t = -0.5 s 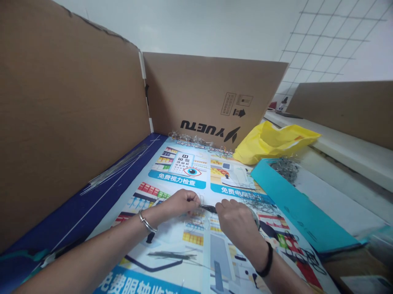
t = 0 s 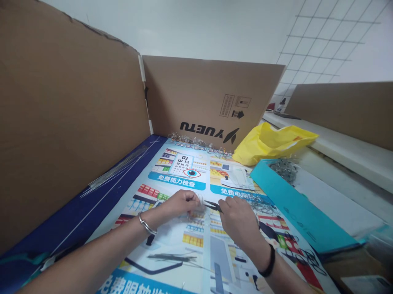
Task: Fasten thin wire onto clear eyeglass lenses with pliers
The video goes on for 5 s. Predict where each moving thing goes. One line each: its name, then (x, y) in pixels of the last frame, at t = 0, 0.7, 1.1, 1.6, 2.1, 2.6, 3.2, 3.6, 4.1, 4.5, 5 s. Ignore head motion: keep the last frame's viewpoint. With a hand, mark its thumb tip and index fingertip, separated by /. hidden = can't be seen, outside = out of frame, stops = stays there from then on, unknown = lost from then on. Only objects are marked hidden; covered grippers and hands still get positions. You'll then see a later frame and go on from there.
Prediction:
clear eyeglass lenses with thin wire: (200, 211) (201, 208) (201, 209) (203, 212) (205, 214) (206, 216) (207, 216) (205, 213) (203, 213) (203, 214) (202, 216)
left hand: (201, 205)/(198, 208) (199, 200)/(198, 204) (203, 201)/(198, 206) (203, 204)/(200, 207) (205, 209)/(203, 209) (204, 218)/(204, 212) (207, 218)/(205, 213) (207, 209)/(202, 207) (204, 202)/(200, 202) (205, 204)/(201, 204) (205, 209)/(201, 206)
right hand: (224, 208)/(221, 209) (217, 211)/(216, 209) (213, 214)/(210, 209) (213, 215)/(210, 204) (213, 215)/(211, 217) (215, 210)/(216, 212) (212, 213)/(212, 216) (214, 209)/(212, 207) (216, 210)/(212, 207) (216, 212)/(210, 209) (214, 214)/(211, 217)

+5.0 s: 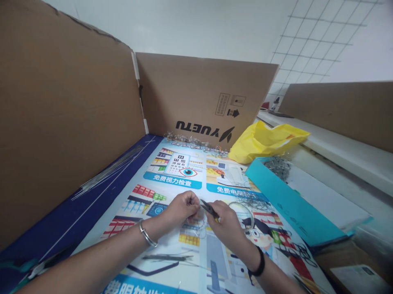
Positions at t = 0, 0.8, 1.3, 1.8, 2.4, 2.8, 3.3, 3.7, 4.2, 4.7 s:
left hand: (201, 208)/(197, 205) (202, 203)/(200, 200) (200, 205)/(200, 204) (192, 206)/(204, 201) (194, 207)/(203, 206) (195, 206)/(198, 210) (195, 210)/(195, 215) (196, 212)/(196, 217) (196, 201)/(199, 206) (193, 199)/(197, 201)

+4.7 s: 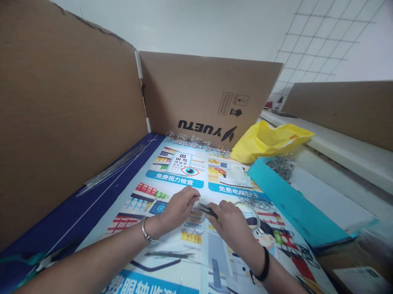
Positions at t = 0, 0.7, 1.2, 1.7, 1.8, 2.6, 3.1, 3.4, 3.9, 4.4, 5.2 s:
needle-nose pliers: (211, 212) (223, 198) (215, 196) (210, 200) (210, 200) (210, 204) (214, 210) (214, 210) (214, 212) stops
left hand: (195, 197)/(199, 200) (190, 188)/(193, 188) (193, 193)/(196, 193) (194, 196)/(198, 196) (194, 195)/(198, 196) (196, 197)/(200, 196) (196, 197)/(200, 197) (196, 197)/(200, 196) (196, 198)/(201, 197) stops
right hand: (209, 215)/(210, 208) (217, 202)/(214, 196) (207, 201)/(208, 206) (202, 205)/(204, 212) (202, 207)/(205, 212) (205, 208)/(205, 212) (214, 213)/(216, 210) (215, 214)/(217, 211) (213, 216)/(218, 217) stops

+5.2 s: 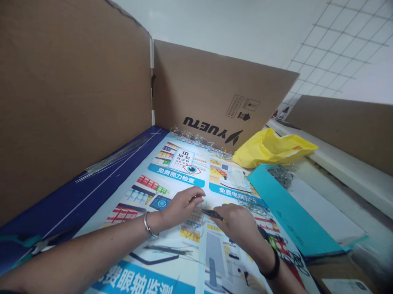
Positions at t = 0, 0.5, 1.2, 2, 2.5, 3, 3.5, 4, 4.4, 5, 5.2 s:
needle-nose pliers: (214, 214) (215, 213) (211, 212) (212, 211) (212, 210) (212, 211) (212, 210) (217, 206) stops
left hand: (202, 198)/(205, 198) (200, 205)/(201, 201) (199, 208)/(197, 210) (203, 204)/(199, 206) (201, 206)/(199, 205) (203, 204)/(197, 206) (200, 205)/(196, 206) (200, 210)/(198, 210) (202, 208)/(200, 212) (200, 204)/(198, 205) (199, 206)/(197, 205)
right hand: (213, 216)/(218, 219) (216, 216)/(220, 218) (220, 216)/(219, 219) (223, 217)/(220, 218) (222, 216)/(220, 217) (223, 217)/(219, 218) (220, 214)/(219, 218) (213, 209)/(218, 216) stops

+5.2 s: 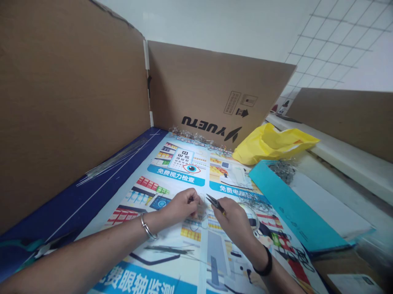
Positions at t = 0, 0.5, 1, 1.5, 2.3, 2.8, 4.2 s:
right hand: (215, 206)/(217, 211) (215, 210)/(215, 203) (217, 212)/(220, 206) (220, 212)/(222, 209) (217, 211)/(220, 206) (215, 215)/(219, 208) (214, 213)/(219, 209)

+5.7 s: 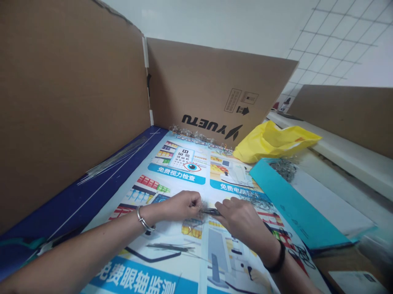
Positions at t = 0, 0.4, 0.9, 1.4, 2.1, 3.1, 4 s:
needle-nose pliers: (214, 212) (214, 211) (215, 207) (215, 205) (213, 204) (216, 205) (217, 204)
clear eyeglass lenses with thin wire: (198, 215) (198, 213) (199, 210) (200, 208) (201, 207) (203, 205) (204, 204)
left hand: (196, 209)/(199, 213) (195, 207)/(199, 211) (195, 204)/(199, 206) (196, 203)/(199, 204) (199, 201)/(198, 201) stops
right hand: (215, 216)/(221, 214) (222, 213)/(220, 213) (222, 208)/(219, 204) (224, 206)/(220, 201) stops

